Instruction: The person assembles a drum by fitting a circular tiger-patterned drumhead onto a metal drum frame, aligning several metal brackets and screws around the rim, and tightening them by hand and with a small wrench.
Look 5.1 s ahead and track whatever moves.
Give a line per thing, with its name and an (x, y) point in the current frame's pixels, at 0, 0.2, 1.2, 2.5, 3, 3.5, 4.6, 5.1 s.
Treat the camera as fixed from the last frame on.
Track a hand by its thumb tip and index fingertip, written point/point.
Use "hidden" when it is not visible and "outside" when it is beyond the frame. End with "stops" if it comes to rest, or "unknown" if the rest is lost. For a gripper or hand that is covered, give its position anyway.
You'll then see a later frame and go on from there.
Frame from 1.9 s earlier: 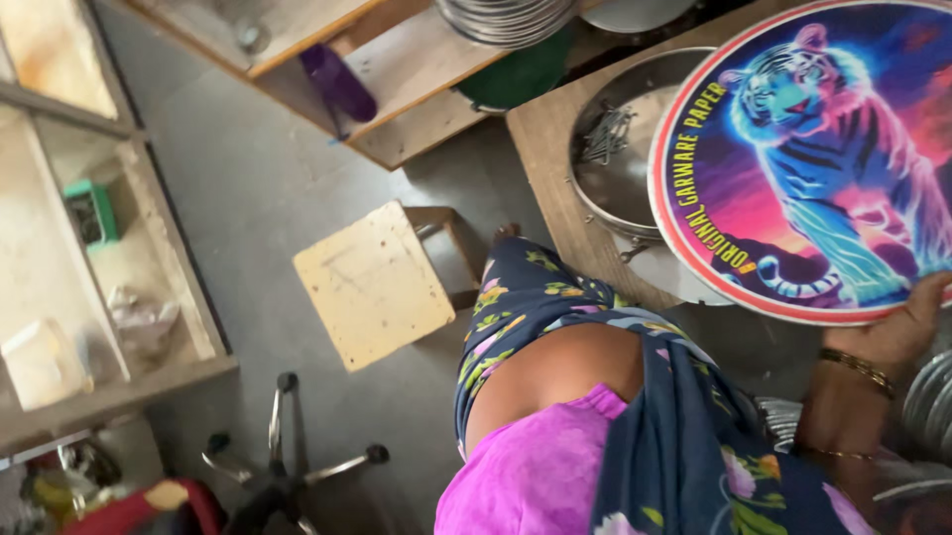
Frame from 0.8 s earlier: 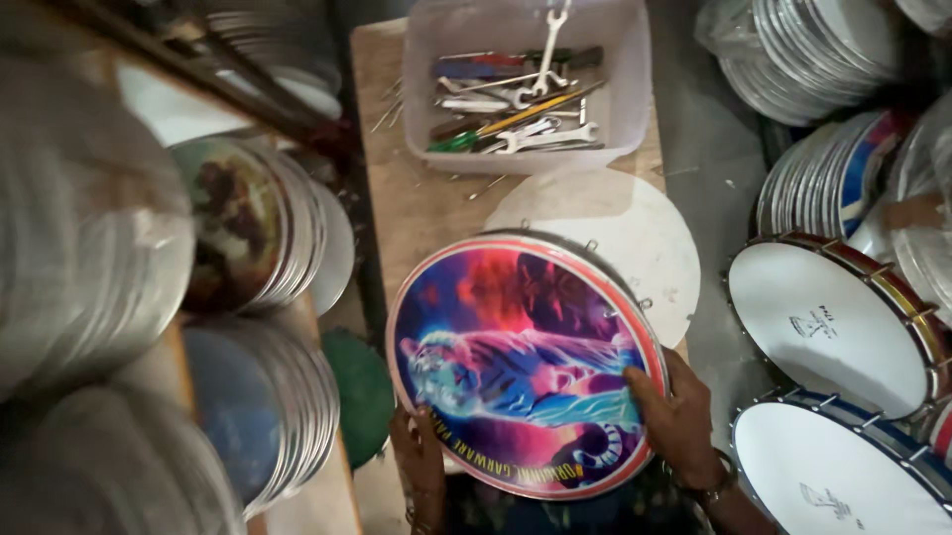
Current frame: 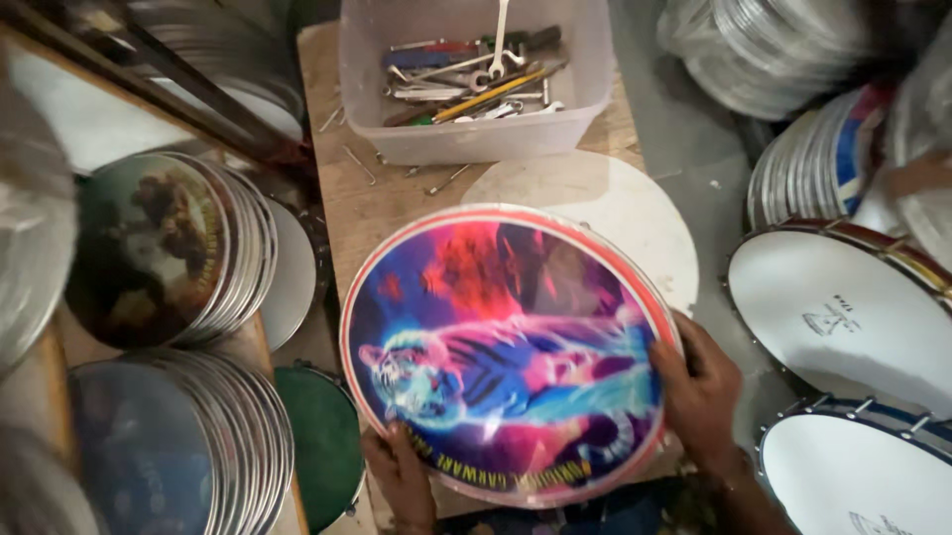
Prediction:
tiger-patterned drumhead: (509, 354) (493, 361) outside outside outside outside outside outside
steel drum shell: (566, 370) (559, 371) (513, 382) (556, 416) stops
thin metal hoop: hidden hidden (511, 384) (556, 416) stops
bunch of metal bolts: outside outside outside (464, 448) (473, 423) (466, 426) (582, 444) (718, 425)
left hand: (396, 429)/(387, 420) (385, 430)/(378, 427) outside outside outside outside outside outside
right hand: (655, 344)/(663, 311) (634, 349)/(634, 315) (635, 512)/(622, 480) (470, 467)/(494, 424) (484, 435)/(491, 410) (478, 449)/(485, 416) (565, 458)/(560, 431) (701, 414)/(706, 418)

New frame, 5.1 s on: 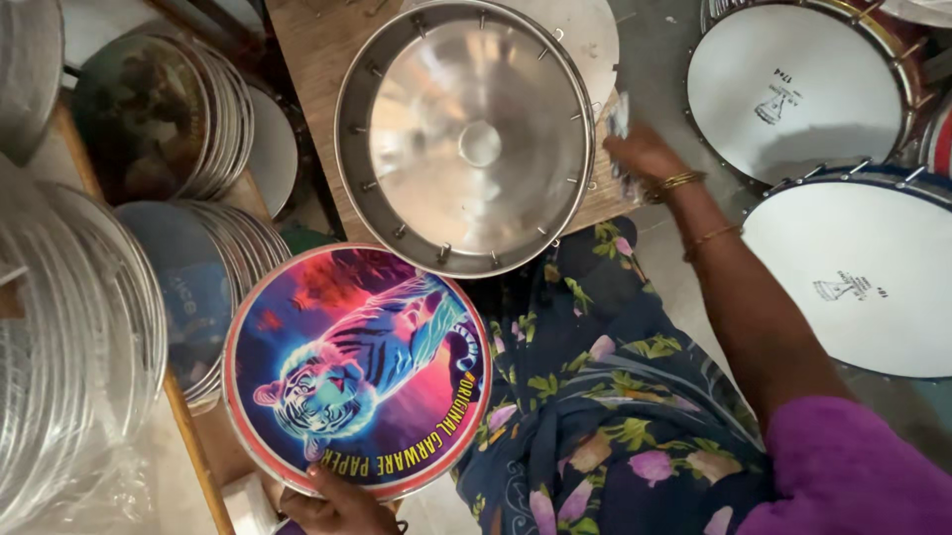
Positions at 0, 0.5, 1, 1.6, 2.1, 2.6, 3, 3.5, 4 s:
tiger-patterned drumhead: (357, 373) (358, 373) (342, 387) (330, 389) (337, 392) (345, 393) (337, 380) (343, 374) (345, 376)
steel drum shell: (466, 138) (466, 138) (475, 99) (455, 115) stops
thin metal hoop: (464, 137) (464, 137) (475, 99) (455, 116) stops
bunch of metal bolts: (622, 146) (602, 171) (572, 166) stops
left hand: (317, 465)/(299, 466) (316, 467)/(305, 472) (302, 471)/(294, 467) (281, 486)/(280, 479) (295, 493)/(288, 489) (303, 486)/(299, 484) (296, 471)/(294, 468) (303, 457)/(299, 455) (307, 453)/(297, 454)
right hand: (608, 142)/(619, 152) (602, 142)/(610, 135) (622, 97)/(596, 110) (567, 103)/(578, 101) (465, 148)/(452, 126) (470, 190)/(468, 185) (523, 77)/(517, 67) (605, 166)/(597, 163) (594, 93)/(582, 105)

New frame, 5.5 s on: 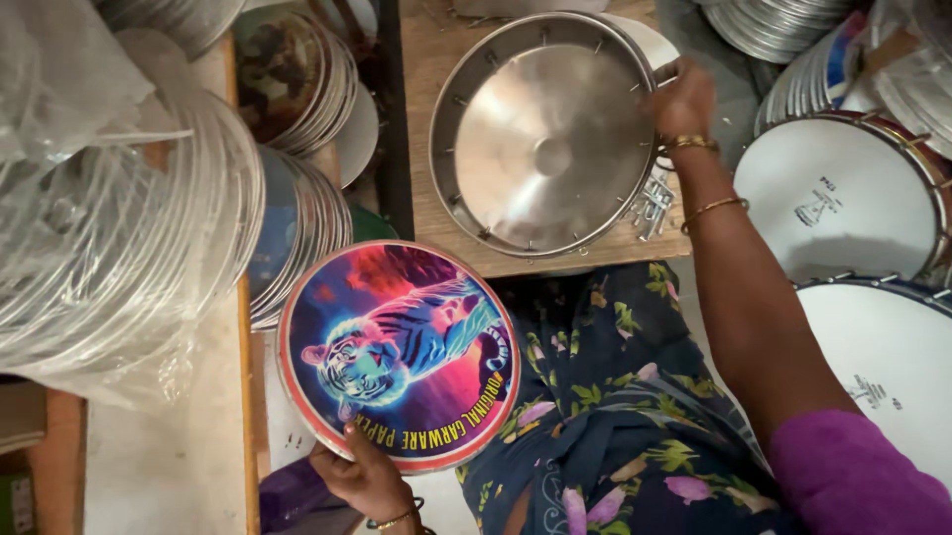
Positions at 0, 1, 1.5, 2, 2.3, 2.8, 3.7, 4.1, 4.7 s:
tiger-patterned drumhead: (399, 357) (411, 356) (409, 354) (383, 345) (375, 306) (496, 201) (547, 143) (549, 154) (549, 154)
steel drum shell: (544, 135) (555, 141) (558, 146) (575, 163) (575, 163) (575, 163) (575, 163) hidden hidden
thin metal hoop: (544, 134) (560, 132) (564, 133) (643, 108) (716, 120) (795, 91) outside (794, 125) (549, 160)
left hand: (350, 429)/(331, 425) (363, 427)/(345, 423) (364, 424)/(352, 424) (332, 449)/(338, 440) (326, 427)/(325, 415) (410, 263)/(403, 252) (460, 208)/(445, 207) (486, 191)/(480, 162) (437, 210)/(427, 196)
right hand: (640, 97)/(662, 86) (486, 194)/(489, 157) (516, 142)/(526, 136) (685, 10)/(686, 19) outside/(780, 25) outside outside outside (688, 126)/(682, 126)

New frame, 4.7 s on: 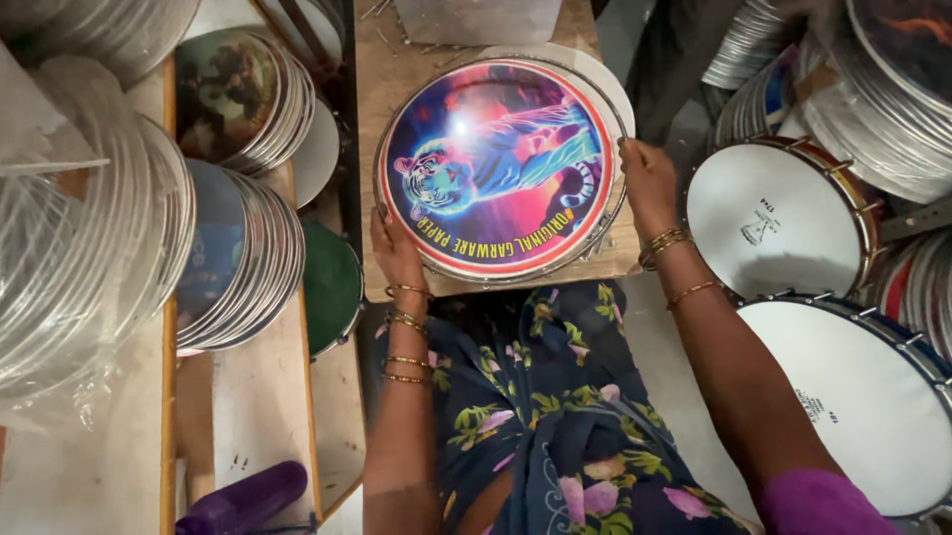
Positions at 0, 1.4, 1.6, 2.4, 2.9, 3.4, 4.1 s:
thin metal hoop: (500, 165) (483, 160) (486, 166) (478, 157) (496, 149) (491, 151) (485, 159)
left hand: (390, 217)/(381, 204) (398, 206)/(387, 194) (404, 205)/(384, 196) (402, 202)/(370, 199) (405, 210)/(388, 213) (396, 215)/(401, 205) (392, 220)/(381, 224)
right hand: (626, 144)/(620, 146) (614, 149)/(616, 135) (617, 149)/(602, 158) (619, 140)/(597, 139) (615, 143)/(592, 143) (602, 145)/(579, 145) (602, 150)/(583, 147)

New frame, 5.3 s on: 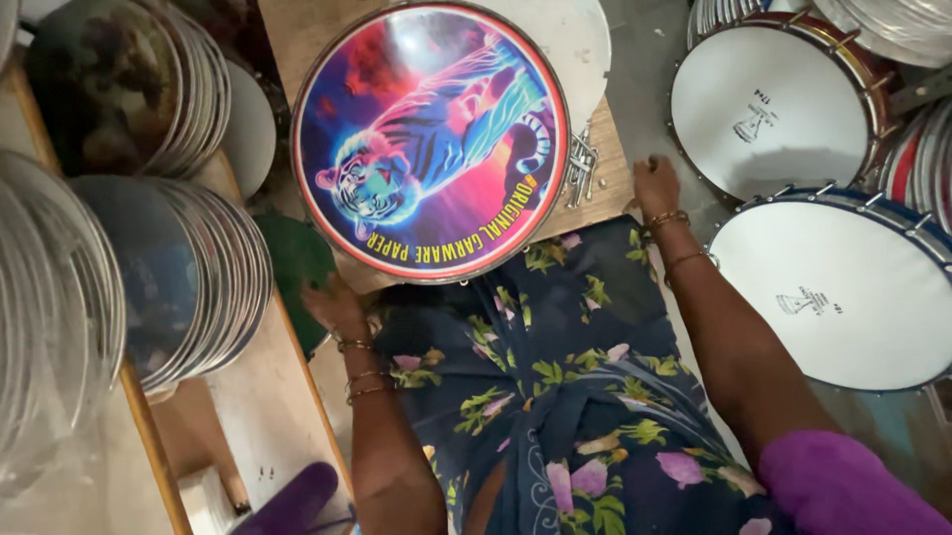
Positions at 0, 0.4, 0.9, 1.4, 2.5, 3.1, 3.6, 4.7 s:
left hand: (331, 268)/(305, 275) (347, 256)/(331, 259) (337, 249)/(335, 256) (335, 224)/(341, 239) (358, 263)/(374, 283) (315, 259)/(327, 278) (306, 243)/(309, 258) (377, 276)/(400, 261)
right hand: (634, 157)/(646, 155) (608, 183)/(620, 183) (612, 193)/(619, 195) (614, 198)/(614, 202) (632, 190)/(633, 195) (604, 221)/(604, 221) (609, 220)/(613, 222) (597, 180)/(608, 161)

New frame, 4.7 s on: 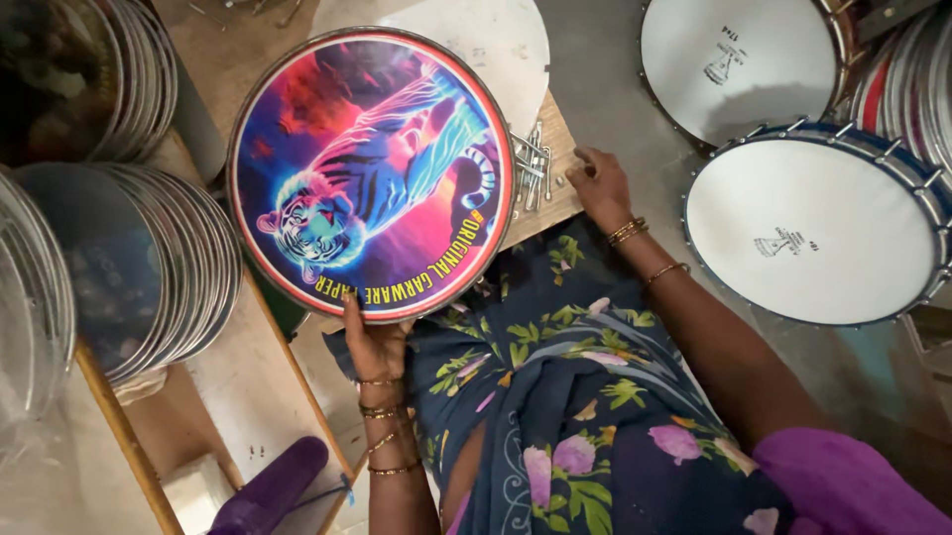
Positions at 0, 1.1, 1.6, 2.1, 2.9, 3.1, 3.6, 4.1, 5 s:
tiger-patterned drumhead: (372, 174) (395, 142) (390, 153) (371, 176) (302, 221) (288, 227) (252, 236) (240, 240) (252, 218)
thin metal hoop: (372, 174) (395, 142) (390, 153) (371, 176) (302, 221) (288, 227) (253, 237) (241, 241) (253, 219)
single metal bolt: hidden hidden hidden (514, 142) (515, 136) (508, 162) (453, 242) (448, 258) (451, 253)
left hand: (344, 297)/(369, 278) (363, 264)/(380, 248) (362, 269)/(380, 254) (359, 271)/(379, 257) (358, 270)/(372, 260) (366, 261)/(378, 253) (372, 250)/(378, 244) (386, 249)/(380, 246) (402, 246)/(394, 249)
right hand: (570, 173)/(580, 152) (560, 152)/(559, 145) (541, 169)/(544, 168) (522, 141)/(520, 137) (512, 144)/(514, 128) (516, 166)/(509, 157) (459, 250)/(454, 246) (461, 261)/(454, 251) (457, 263)/(462, 250)

